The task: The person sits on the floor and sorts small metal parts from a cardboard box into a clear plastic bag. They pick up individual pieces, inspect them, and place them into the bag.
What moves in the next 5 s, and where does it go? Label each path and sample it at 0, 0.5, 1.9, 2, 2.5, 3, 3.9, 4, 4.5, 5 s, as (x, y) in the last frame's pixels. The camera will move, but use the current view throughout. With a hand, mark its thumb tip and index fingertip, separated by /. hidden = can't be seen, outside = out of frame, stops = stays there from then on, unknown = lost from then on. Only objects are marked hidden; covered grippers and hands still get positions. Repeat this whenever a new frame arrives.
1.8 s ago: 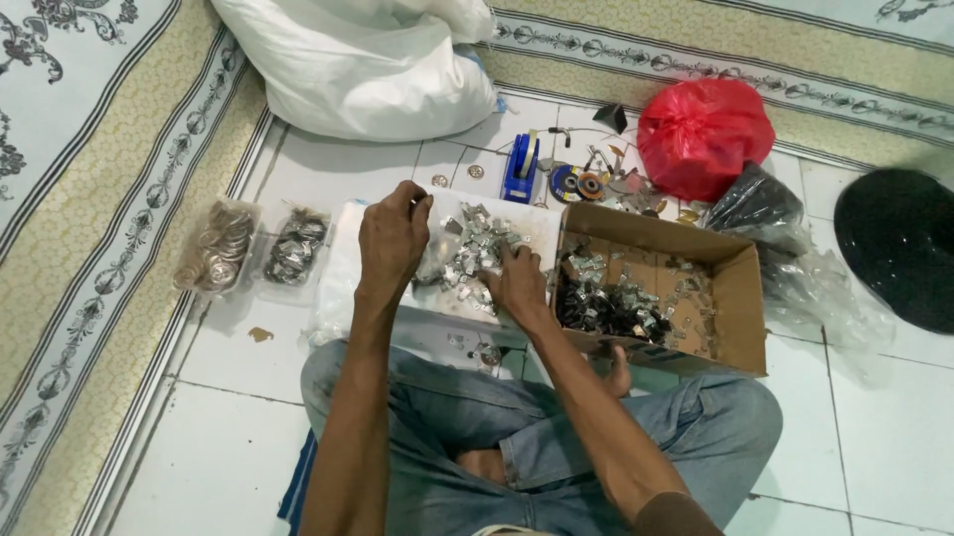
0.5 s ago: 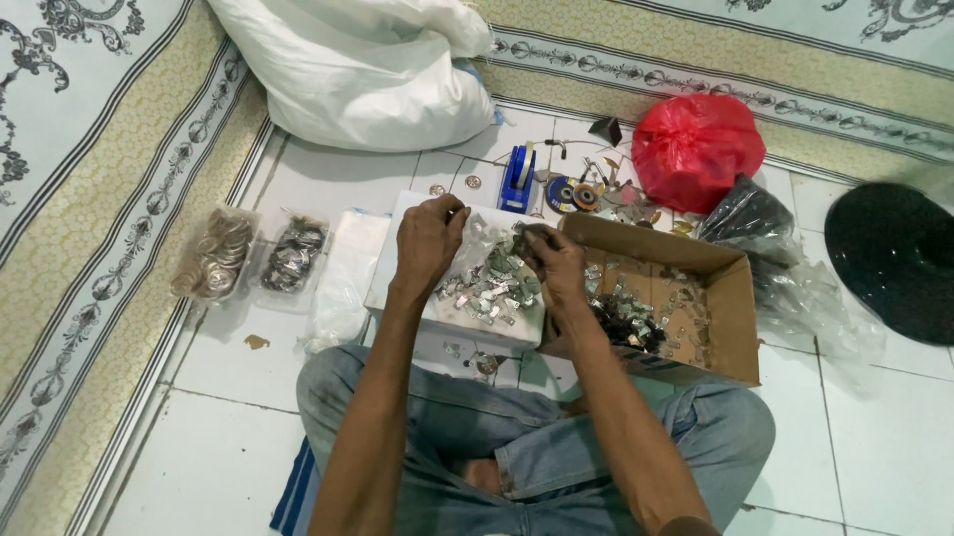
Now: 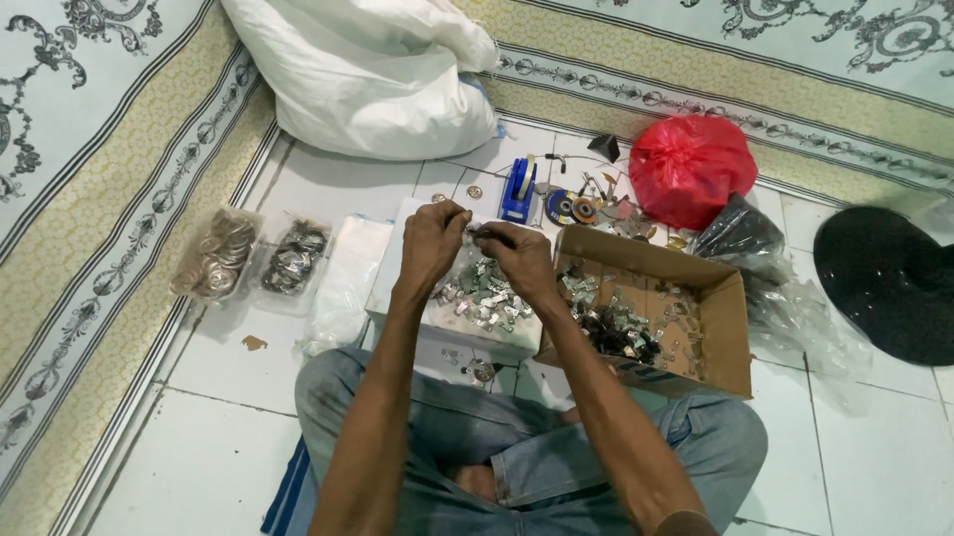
clear plastic bag: (467, 259) (474, 259) (447, 256) (448, 260) (445, 252) (451, 247) (460, 250) (459, 251) (466, 256) (470, 264)
left hand: (470, 215)/(473, 219) (484, 217)/(487, 222) (427, 224)/(427, 226) (427, 229)/(428, 231) (430, 213)/(433, 218) (435, 215)/(438, 217) (454, 218)/(453, 217) (455, 218)/(454, 219) (463, 214)/(463, 216) (474, 219)/(477, 221)
right hand: (476, 244)/(476, 229) (488, 231)/(484, 214) (478, 261)/(491, 227) (463, 279)/(472, 226) (475, 283)/(475, 263) (490, 267)/(481, 256) (496, 267)/(501, 255) (502, 264)/(507, 252) (502, 225)/(507, 216) (494, 245)/(481, 240)

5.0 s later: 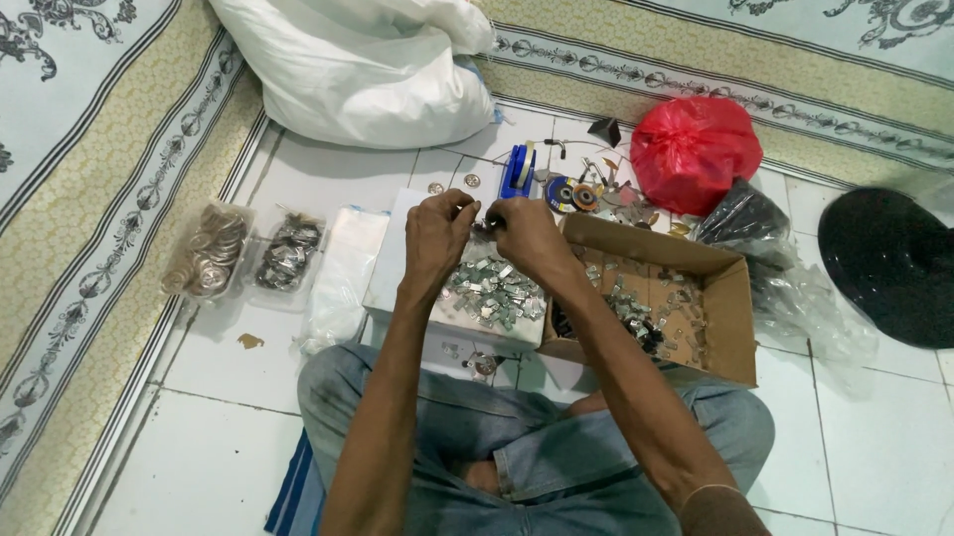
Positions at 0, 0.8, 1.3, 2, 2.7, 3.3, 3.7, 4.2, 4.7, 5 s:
clear plastic bag: (473, 252) (441, 245) (444, 237) (450, 243) (456, 235) (462, 249) (479, 239) (455, 214) (448, 226) (450, 222)
pile of small silver metal parts: (493, 290) (493, 290) (482, 262) (475, 274) (484, 275) (485, 271) (485, 271) (485, 271) (485, 252) (484, 246)
left hand: (476, 205)/(479, 208) (442, 200)/(443, 203) (444, 199)/(447, 203) (442, 206)/(439, 210) (451, 200)/(450, 205) (462, 201)/(463, 207) (479, 200)/(481, 204) (447, 173)/(447, 177) (442, 184)/(442, 188) (443, 183)/(444, 189)
right hand: (496, 232)/(483, 227) (511, 321)/(522, 299) (484, 268)/(515, 226) (498, 273)/(489, 258) (512, 247)/(515, 240) (470, 204)/(474, 194) (481, 217)/(477, 197) (510, 284)/(515, 280) (497, 265)/(496, 254) (460, 303)/(495, 227)

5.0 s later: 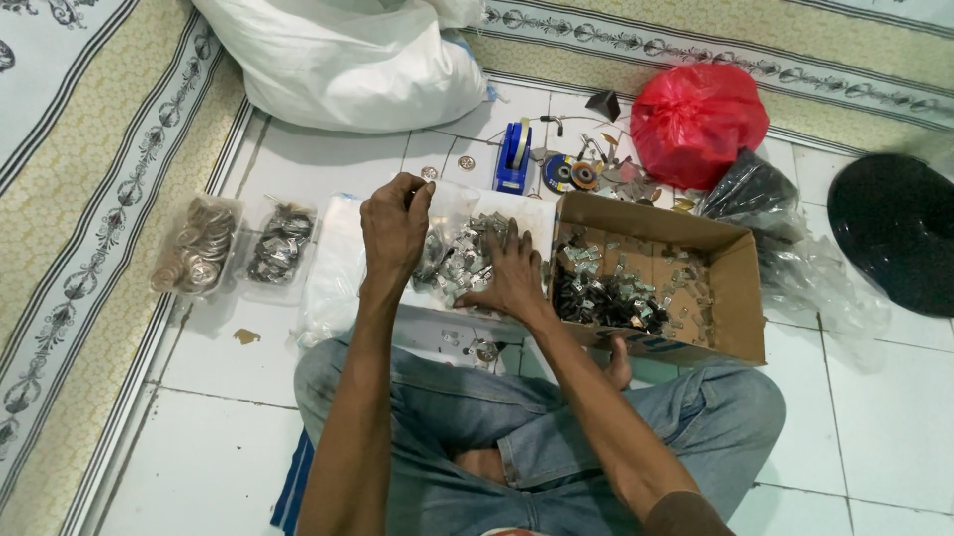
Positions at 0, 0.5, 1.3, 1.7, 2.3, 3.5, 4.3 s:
clear plastic bag: (440, 228) (446, 226) (443, 230) (445, 234) (479, 234) (487, 241) (432, 253)
pile of small silver metal parts: (475, 255) (469, 254) (474, 257) (473, 267) (499, 289) stops
left hand: (430, 188)/(432, 194) (436, 187)/(436, 194) (436, 195)/(439, 197) (441, 200)/(443, 199) (477, 192)/(481, 193) (492, 201)/(495, 200) (421, 207)/(418, 202)
right hand: (455, 308)/(489, 227) (475, 266)/(476, 236) (499, 254)/(493, 239) (502, 244)/(505, 235) (524, 192)/(523, 184) (495, 218)/(490, 201) (437, 219)/(434, 219)

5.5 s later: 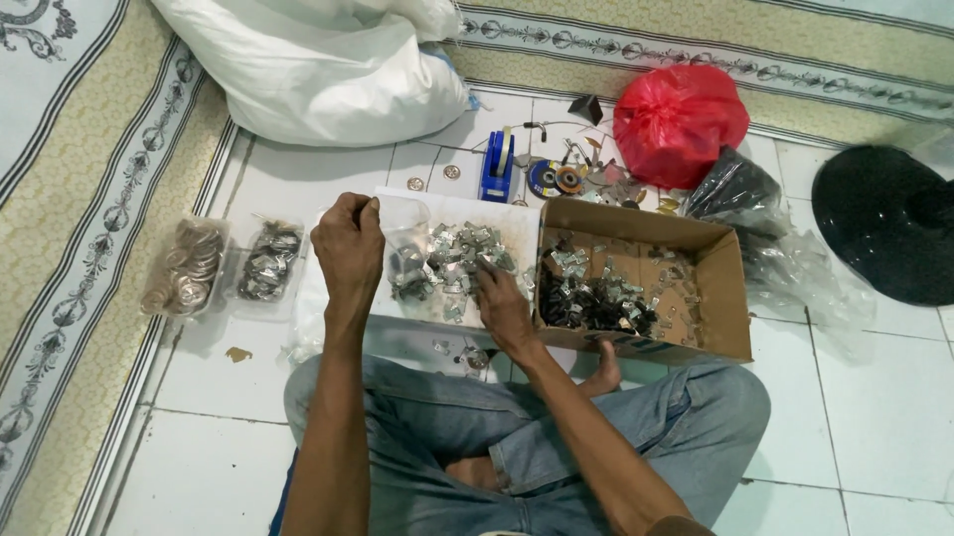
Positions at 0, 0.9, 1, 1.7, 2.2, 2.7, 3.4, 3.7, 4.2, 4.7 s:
clear plastic bag: (404, 246) (412, 242) (411, 241) (421, 239) (426, 241) (430, 240) (459, 237) (469, 242) (468, 243) (473, 248)
left hand: (371, 203)/(376, 211) (381, 204)/(386, 212) (382, 202)/(387, 209) (403, 208)/(406, 216) (409, 207)/(411, 211) (414, 209)/(415, 212) (445, 208)/(447, 208) (460, 206)/(463, 208) (462, 205)/(465, 208) (466, 207)/(472, 211)
right hand: (474, 288)/(473, 272) (454, 278)/(491, 249) (447, 282)/(496, 242) (478, 275)/(474, 260) (481, 259)/(486, 245) (508, 242)/(506, 243) (517, 206)/(518, 199) (491, 188)/(493, 190) (490, 182)/(490, 198) (478, 230)/(470, 210)

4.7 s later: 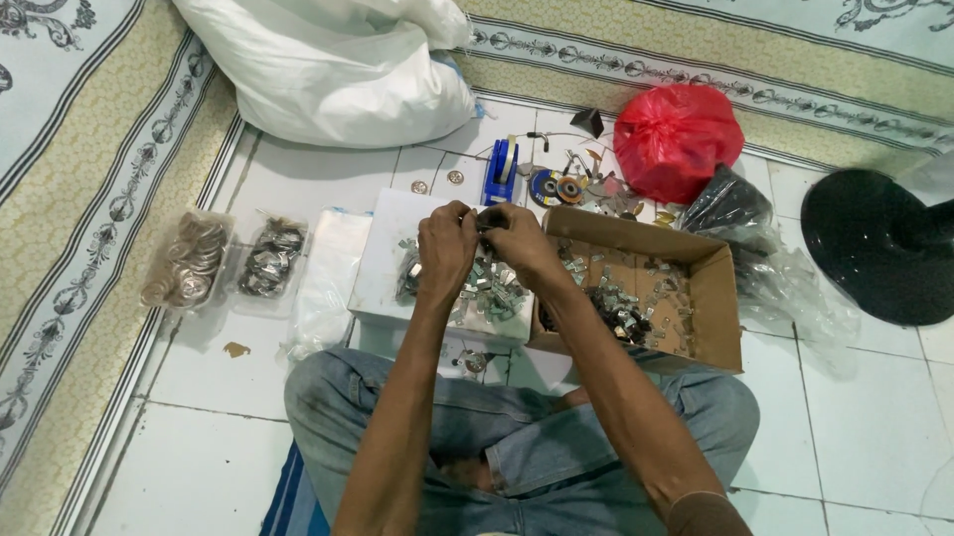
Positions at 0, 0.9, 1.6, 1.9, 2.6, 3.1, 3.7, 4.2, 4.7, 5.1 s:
clear plastic bag: (479, 258) (449, 236) (442, 243) (433, 245) (454, 241) (465, 250) (471, 248) (440, 230) (424, 232) (430, 230)
pile of small silver metal parts: (490, 287) (490, 287) (469, 268) (466, 265) (481, 285) (481, 285) (481, 285) (462, 265) (450, 269) (451, 271)
left hand: (473, 216)/(478, 220) (435, 193)/(438, 197) (430, 202)/(434, 207) (423, 194)/(424, 195) (443, 205)/(445, 206) (461, 210)/(465, 212) (463, 212)/(466, 214) (420, 187)/(425, 192) (405, 191)/(411, 198) (413, 191)/(417, 197)
right hand: (484, 240)/(476, 219) (484, 327)/(480, 308) (459, 308)/(486, 253) (484, 293)/(475, 279) (514, 236)/(518, 222) (472, 238)/(468, 227) (489, 216)/(481, 206) (466, 258)/(482, 221) (456, 279)/(459, 253) (473, 274)/(464, 257)

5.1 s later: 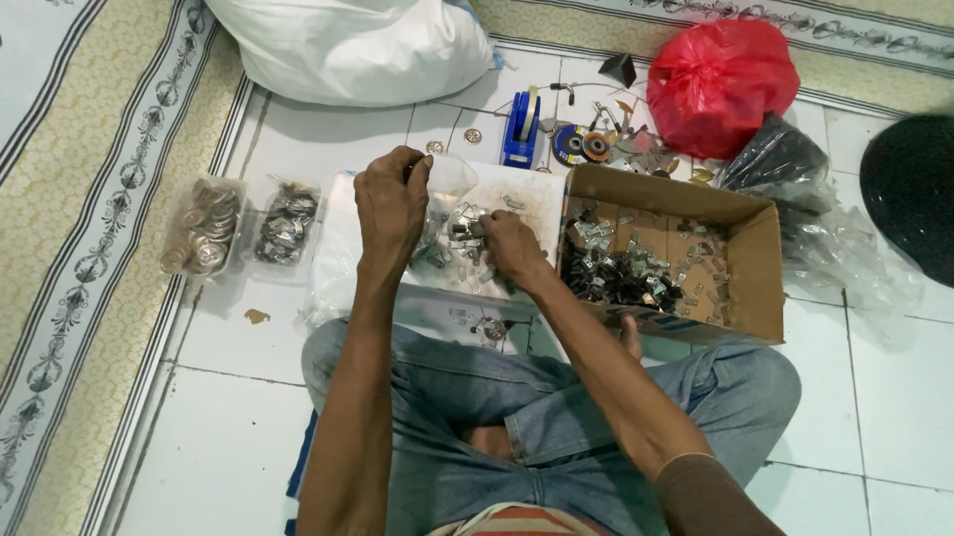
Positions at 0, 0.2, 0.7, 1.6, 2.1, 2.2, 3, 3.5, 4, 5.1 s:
clear plastic bag: (443, 203) (441, 202) (446, 204) (468, 202) (467, 201) (468, 202) (449, 202) (439, 199) (447, 195) (448, 200)
pile of small silver metal parts: (470, 243) (481, 248) (495, 244) (492, 252) (492, 252) (492, 252) (492, 252) (491, 231) (484, 227) (492, 233)
left hand: (423, 160)/(429, 166) (421, 161)/(427, 167) (427, 164)/(433, 170) (455, 158)/(459, 163) (456, 152)/(461, 157) (457, 154)/(463, 159) (435, 159)/(441, 166) (418, 157)/(426, 163) (432, 157)/(438, 162) (438, 165)/(443, 168)
right hand: (493, 245)/(483, 228) (497, 228)/(494, 215) (508, 218)/(517, 201) (471, 160)/(481, 140) (472, 159)/(461, 143) (480, 162)/(455, 145) (514, 307)/(508, 298) (495, 269)/(525, 210) (503, 246)/(496, 224) (515, 216)/(524, 202)

